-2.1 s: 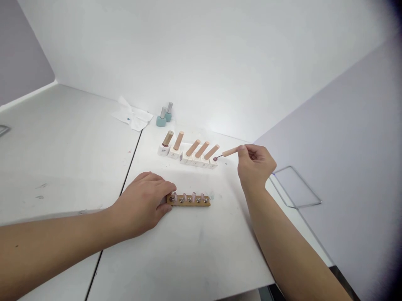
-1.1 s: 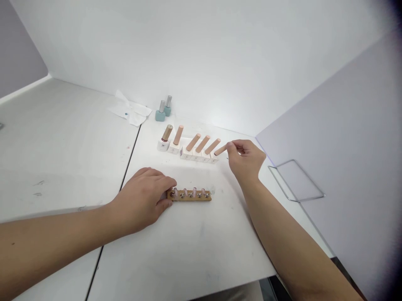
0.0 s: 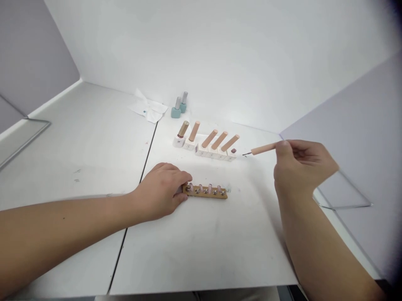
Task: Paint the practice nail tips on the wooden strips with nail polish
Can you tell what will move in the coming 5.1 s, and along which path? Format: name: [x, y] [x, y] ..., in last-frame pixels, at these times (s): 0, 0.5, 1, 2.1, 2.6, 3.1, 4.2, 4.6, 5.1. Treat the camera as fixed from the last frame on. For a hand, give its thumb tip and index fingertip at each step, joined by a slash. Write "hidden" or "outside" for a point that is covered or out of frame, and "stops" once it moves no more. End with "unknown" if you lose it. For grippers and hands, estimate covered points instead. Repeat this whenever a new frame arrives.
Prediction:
nail polish brush with peach cap: [263, 149] [282, 157] [302, 165] [281, 184] [275, 184] [273, 183] [277, 181] [274, 181] [276, 176]
left hand: [182, 193]/[187, 188] [184, 194]/[188, 185] [190, 195]/[195, 185] [222, 198]/[225, 189] stops
right hand: [282, 146]/[278, 145] [306, 155]/[308, 149] [329, 160]/[331, 161] [294, 174]/[295, 177] [287, 173]/[285, 176] [284, 172]/[283, 178] [290, 169]/[291, 175] [285, 170]/[285, 176] [290, 167]/[290, 172]

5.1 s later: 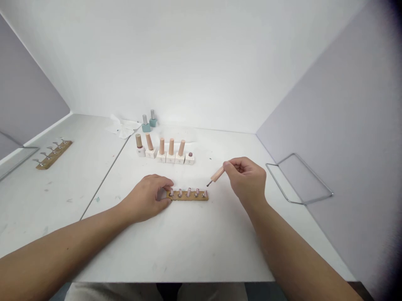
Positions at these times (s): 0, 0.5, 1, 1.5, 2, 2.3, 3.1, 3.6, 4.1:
right hand: [227, 164]/[228, 169] [222, 169]/[223, 175] [227, 166]/[229, 171] [223, 168]/[224, 173] [223, 168]/[224, 173] [223, 168]/[223, 172] [221, 167]/[221, 172] [227, 166]/[228, 171] [222, 167]/[223, 172]

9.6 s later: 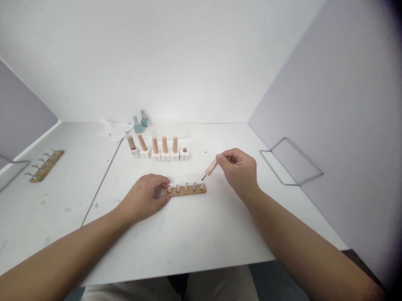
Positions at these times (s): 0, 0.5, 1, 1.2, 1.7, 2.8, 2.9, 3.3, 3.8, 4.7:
nail polish brush with peach cap: [211, 167] [210, 171] [210, 175] [210, 176] [210, 173] [210, 168] [211, 168] [212, 168] [211, 171] [210, 172]

